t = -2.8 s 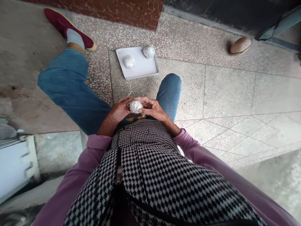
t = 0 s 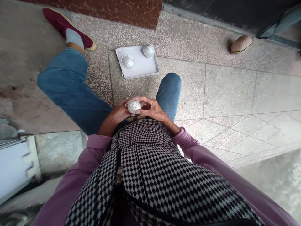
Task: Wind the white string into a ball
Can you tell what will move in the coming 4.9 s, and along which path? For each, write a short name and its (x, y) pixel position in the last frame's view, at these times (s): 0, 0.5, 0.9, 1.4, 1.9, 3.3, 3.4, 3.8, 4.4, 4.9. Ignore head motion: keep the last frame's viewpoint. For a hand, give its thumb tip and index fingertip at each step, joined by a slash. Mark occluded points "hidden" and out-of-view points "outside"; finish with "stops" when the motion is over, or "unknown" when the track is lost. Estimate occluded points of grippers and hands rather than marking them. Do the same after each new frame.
ball of white string: (134, 107) (145, 96) (138, 113) (137, 103) (146, 89) (144, 94) (147, 92) (137, 111) (143, 93) (140, 106)
left hand: (136, 103)/(132, 104) (137, 107)/(136, 109) (137, 108)/(133, 109) (137, 100)/(130, 103) (135, 102)/(134, 104) (139, 107)/(137, 109) (139, 107)/(137, 109) (137, 105)/(133, 106) (139, 104)/(136, 106) (137, 104)/(136, 107)
right hand: (131, 113)/(131, 101) (143, 101)/(141, 93) (138, 118)/(134, 108) (136, 107)/(135, 96) (148, 89)/(145, 91) (139, 96)/(144, 89) (143, 96)/(145, 89) (138, 115)/(134, 106) (141, 95)/(141, 87) (144, 109)/(138, 106)

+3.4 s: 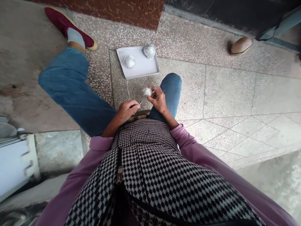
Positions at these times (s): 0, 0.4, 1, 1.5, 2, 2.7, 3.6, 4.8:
ball of white string: (148, 92) (137, 111) (144, 92) (140, 106) (137, 108) (135, 103) (140, 101) (136, 109)
left hand: (139, 107)/(138, 109) (137, 104)/(133, 106) (140, 104)/(136, 105) (137, 103)/(136, 106) (137, 99)/(133, 103) (133, 93)/(126, 101) (131, 97)/(130, 101) (130, 92)/(126, 100)
right hand: (143, 96)/(145, 89) (138, 115)/(134, 105) (141, 94)/(141, 87) (144, 109)/(138, 106) (135, 114)/(135, 99) (134, 110)/(133, 100) (139, 107)/(136, 98) (134, 116)/(134, 104)

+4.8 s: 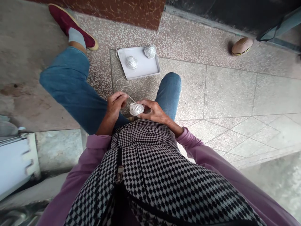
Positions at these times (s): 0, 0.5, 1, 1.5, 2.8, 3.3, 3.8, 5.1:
ball of white string: (137, 109) (143, 94) (139, 109) (136, 110) (138, 113) (140, 97) (142, 101) (137, 99)
left hand: (130, 92)/(127, 99) (138, 107)/(137, 109) (139, 106)/(135, 105) (138, 100)/(131, 103) (139, 105)/(136, 107) (139, 99)/(134, 104) (137, 103)/(135, 103) (134, 93)/(128, 96)
right hand: (135, 115)/(135, 104) (135, 99)/(140, 92) (136, 114)/(138, 108) (134, 118)/(134, 102) (138, 120)/(139, 110) (134, 104)/(142, 96) (141, 106)/(144, 102) (134, 104)/(134, 96)

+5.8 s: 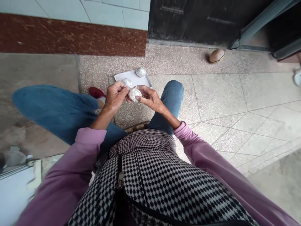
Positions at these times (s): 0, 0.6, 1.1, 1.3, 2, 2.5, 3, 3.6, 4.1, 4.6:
ball of white string: (135, 95) (136, 57) (130, 44) (132, 48) (133, 41) (139, 45) (143, 52) (137, 58) (143, 48) (141, 46)
left hand: (132, 87)/(125, 91) (125, 50)/(121, 57) (117, 44)/(119, 47) (121, 48)/(122, 52) (137, 50)/(131, 36) (142, 38)/(134, 53) (138, 56)/(136, 61) (141, 38)/(134, 46) (147, 38)/(139, 52) (142, 54)/(136, 57)
right hand: (131, 98)/(133, 91) (130, 57)/(132, 52) (121, 37)/(130, 43) (124, 39)/(131, 42) (126, 26)/(135, 37) (134, 53)/(135, 41) (141, 58)/(139, 46) (136, 65)/(136, 53) (141, 47)/(142, 46) (137, 45)/(138, 44)

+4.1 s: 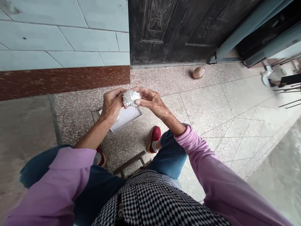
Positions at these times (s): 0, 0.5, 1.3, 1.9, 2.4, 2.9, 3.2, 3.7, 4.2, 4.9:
ball of white string: (132, 99) (129, 95) (132, 98) (130, 109) (128, 103) (129, 100) (130, 100) (134, 106) (131, 109) (133, 101)
left hand: (134, 89)/(128, 99) (131, 99)/(124, 104) (135, 98)/(129, 105) (126, 105)/(122, 108) (132, 99)/(125, 102) (134, 102)/(125, 113) (135, 103)/(127, 112) (130, 107)/(128, 111) (131, 98)/(122, 102) (133, 109)/(129, 112)
right hand: (130, 104)/(129, 93) (124, 100)/(125, 91) (123, 104)/(127, 93) (131, 115)/(121, 100) (122, 111)/(122, 94) (124, 106)/(121, 95) (124, 105)/(123, 95) (135, 111)/(127, 105) (129, 117)/(123, 101) (136, 107)/(127, 100)

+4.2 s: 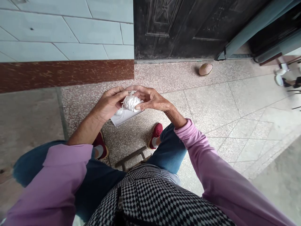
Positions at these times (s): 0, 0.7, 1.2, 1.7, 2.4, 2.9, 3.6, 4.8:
ball of white string: (132, 103) (136, 96) (134, 107) (131, 101) (135, 93) (134, 102) (132, 102) (137, 88)
left hand: (133, 92)/(124, 95) (134, 104)/(130, 107) (133, 98)/(126, 100) (132, 91)/(123, 95) (129, 100)/(128, 103) (131, 100)/(129, 101) (127, 97)/(124, 98) (135, 100)/(132, 104)
right hand: (130, 111)/(125, 95) (137, 101)/(129, 94) (133, 112)/(128, 98) (130, 107)/(125, 92) (134, 100)/(128, 90) (132, 108)/(128, 94) (129, 109)/(128, 99) (130, 95)/(131, 82)

